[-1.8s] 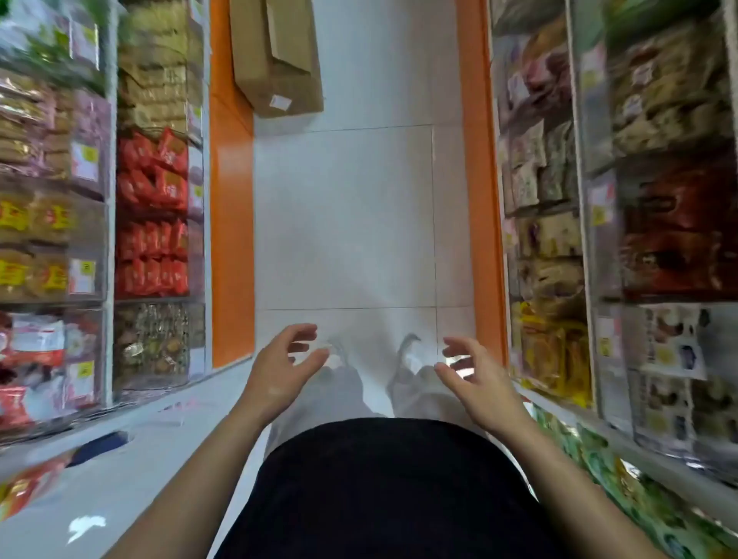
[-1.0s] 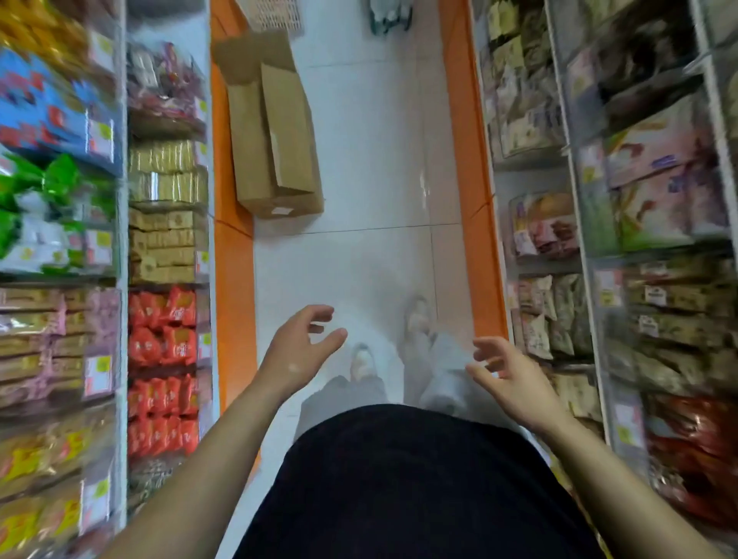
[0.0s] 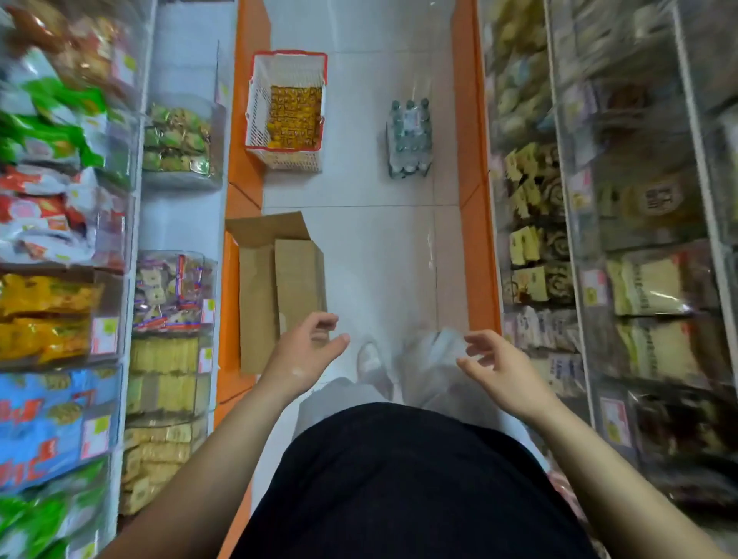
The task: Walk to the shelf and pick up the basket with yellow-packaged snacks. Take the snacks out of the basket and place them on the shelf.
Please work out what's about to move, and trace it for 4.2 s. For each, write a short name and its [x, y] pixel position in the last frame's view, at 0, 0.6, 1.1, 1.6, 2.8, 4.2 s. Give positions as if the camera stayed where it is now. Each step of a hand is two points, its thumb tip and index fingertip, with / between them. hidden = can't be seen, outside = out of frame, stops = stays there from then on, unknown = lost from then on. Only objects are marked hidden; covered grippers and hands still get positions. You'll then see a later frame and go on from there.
left hand: [345, 336]/[338, 321] [338, 138]/[330, 134] outside outside [266, 35]/[261, 41] [280, 145]/[265, 149]
right hand: [457, 356]/[464, 336] [441, 77]/[445, 75] outside outside [270, 14]/[270, 17] [282, 138]/[268, 133]

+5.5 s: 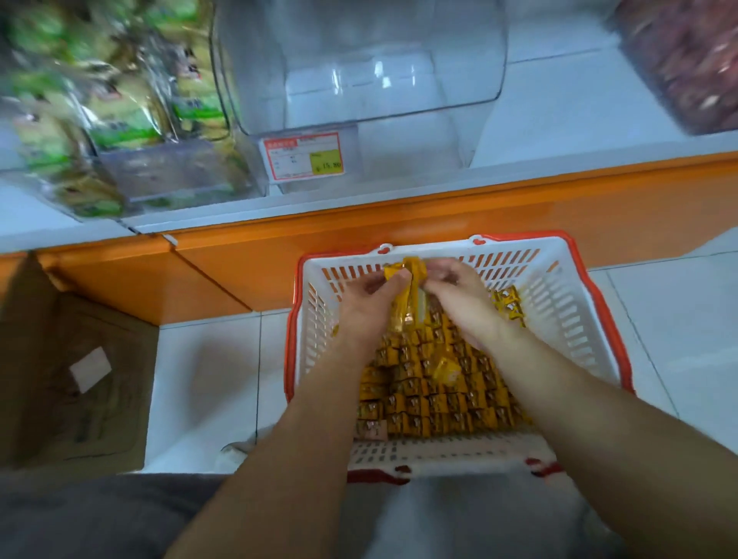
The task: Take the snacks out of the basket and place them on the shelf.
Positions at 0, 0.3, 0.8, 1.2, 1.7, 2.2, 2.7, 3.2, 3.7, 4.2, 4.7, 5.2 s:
yellow snack packet: [445, 370] [445, 370] [479, 403] [454, 351] [472, 204] [298, 17] [286, 41] [270, 19] stops
yellow snack packet: hidden hidden hidden hidden hidden hidden hidden hidden [317, 61] [357, 81] [327, 15] [312, 32]
yellow snack packet: hidden hidden hidden hidden hidden hidden hidden hidden [244, 47] [282, 48] [164, 56] [178, 62]
yellow snack packet: [405, 295] [411, 318] [399, 352] [400, 337] [318, 186] [83, 62] [155, 82] [165, 84] [226, 83] [254, 77] [148, 75] [166, 78]
left hand: [408, 274]/[400, 277] [419, 286]/[403, 289] [427, 345]/[387, 326] [424, 315]/[385, 298] [398, 169]/[339, 124] outside [184, 36]/[148, 25] [186, 21]/[160, 26] [249, 17]/[241, 20] [287, 43]/[264, 16] [170, 43]/[140, 35] [184, 64]/[153, 44]
right hand: [422, 280]/[419, 264] [439, 302]/[425, 298] [463, 381]/[472, 362] [451, 322]/[455, 322] [445, 118]/[424, 164] outside [280, 19]/[282, 3] [255, 12]/outside [278, 61]/outside [336, 82]/[299, 24] [317, 18]/outside [305, 11]/outside

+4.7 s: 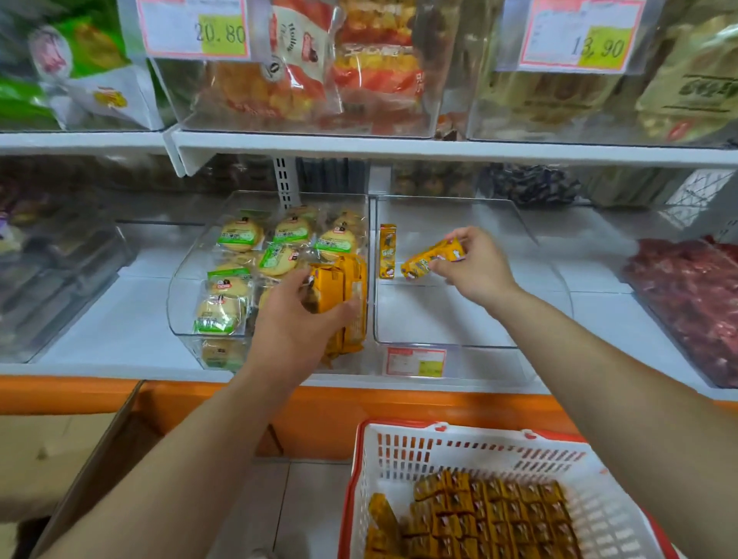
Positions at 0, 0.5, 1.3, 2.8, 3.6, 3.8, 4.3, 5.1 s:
yellow snack packet: [432, 258] [404, 248] stops
yellow snack packet: [353, 300] [358, 303] [454, 313] [419, 250] stops
yellow snack packet: [331, 302] [338, 303] [409, 328] [364, 298] [448, 314] [431, 316] [439, 327] [435, 250]
left hand: [359, 294]/[328, 273] [353, 296]/[329, 274] [446, 310]/[449, 300] [378, 306]/[377, 292] [476, 348]/[451, 309] [449, 320]/[424, 290] [457, 320]/[443, 290] [383, 306]/[364, 282]
right hand: [430, 264]/[442, 242] [405, 240]/[409, 220] [465, 330]/[453, 284] [419, 239]/[429, 227] [475, 309]/[466, 287] [478, 341]/[477, 335] [457, 300]/[448, 278] [438, 238]/[439, 225]

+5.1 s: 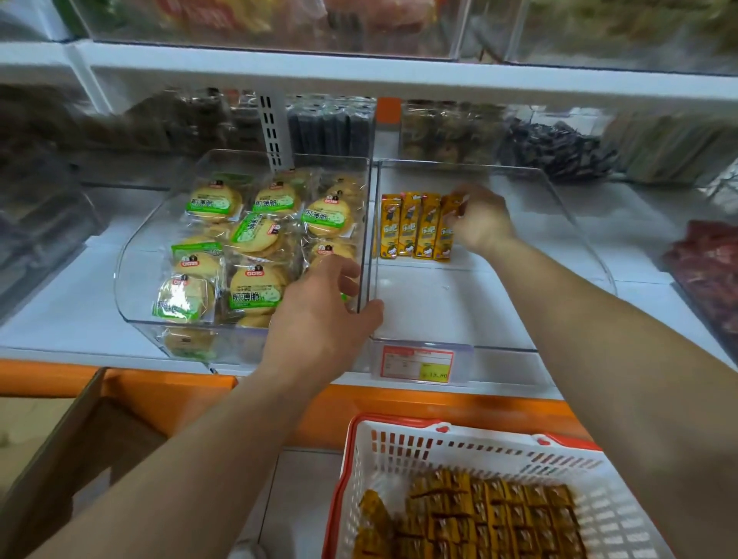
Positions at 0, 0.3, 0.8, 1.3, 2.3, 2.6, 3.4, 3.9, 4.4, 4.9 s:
yellow snack packet: hidden hidden hidden hidden [528, 519] [672, 555] [645, 492] [637, 495] [656, 378] [495, 233]
yellow snack packet: hidden hidden hidden hidden [491, 516] [589, 532] [594, 502] [571, 479] [453, 374] [376, 308]
yellow snack packet: hidden hidden hidden hidden [457, 510] [538, 504] [536, 428] [512, 399] [407, 304] [343, 246]
left hand: [380, 294]/[359, 264] [381, 287]/[355, 248] [442, 456]/[431, 440] outside/[413, 511] [507, 498]/[460, 459] [624, 505]/[536, 448] [642, 447]/[560, 399] [633, 437]/[555, 390] [518, 333]/[449, 293] [430, 263]/[368, 226]
right hand: [450, 213]/[452, 197] [455, 226]/[469, 209] [527, 445]/[528, 438] [448, 542]/[446, 501] [516, 480]/[493, 469] [642, 467]/[576, 463] [647, 419]/[589, 413] [600, 457]/[564, 413] [630, 376]/[645, 332] [489, 225]/[496, 199]

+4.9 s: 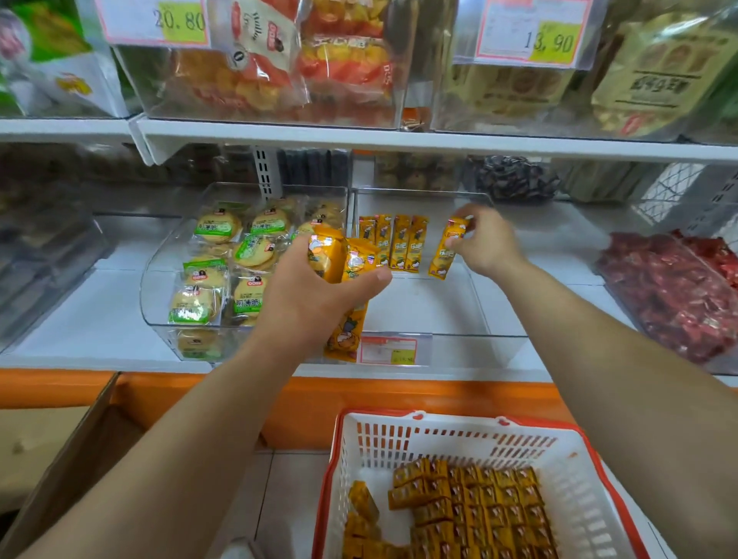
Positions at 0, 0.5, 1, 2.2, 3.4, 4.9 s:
yellow snack packet: [449, 246] [431, 244] stops
yellow snack packet: [352, 300] [353, 294] [406, 316] [456, 248] [447, 245] [447, 245]
yellow snack packet: hidden hidden hidden [364, 287] [470, 320] [471, 240]
yellow snack packet: [326, 256] [327, 257] [375, 279] [335, 267] [437, 320] [376, 287]
left hand: [388, 265]/[345, 242] [383, 260]/[336, 237] [435, 280]/[410, 270] [370, 266]/[353, 258] [469, 317]/[468, 300] [399, 280]/[385, 244]
right hand: [445, 240]/[449, 219] [436, 237]/[441, 216] [440, 316]/[439, 270] [459, 247]/[461, 219] [479, 311]/[484, 272] [473, 234]/[470, 210]

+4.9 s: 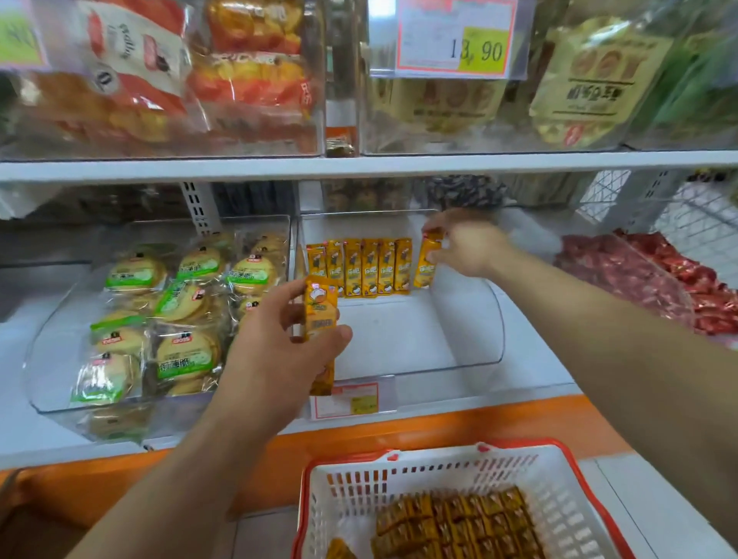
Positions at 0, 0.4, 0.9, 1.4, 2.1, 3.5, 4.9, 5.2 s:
yellow snack packet: [322, 334] [324, 337] [338, 335] [431, 335] [508, 345] [431, 234] [433, 259] [433, 259]
left hand: [347, 323]/[327, 283] [347, 330]/[318, 289] [362, 330]/[335, 287] [433, 373]/[417, 332] [472, 331]/[481, 326] [402, 264]/[401, 241] [402, 272]/[385, 204] [406, 266]/[387, 211]
right hand: [427, 254]/[422, 228] [422, 262]/[415, 242] [424, 264]/[421, 247] [448, 324]/[437, 297] [495, 350]/[508, 279] [428, 239]/[430, 210] [436, 289]/[446, 255] [441, 289]/[448, 259]

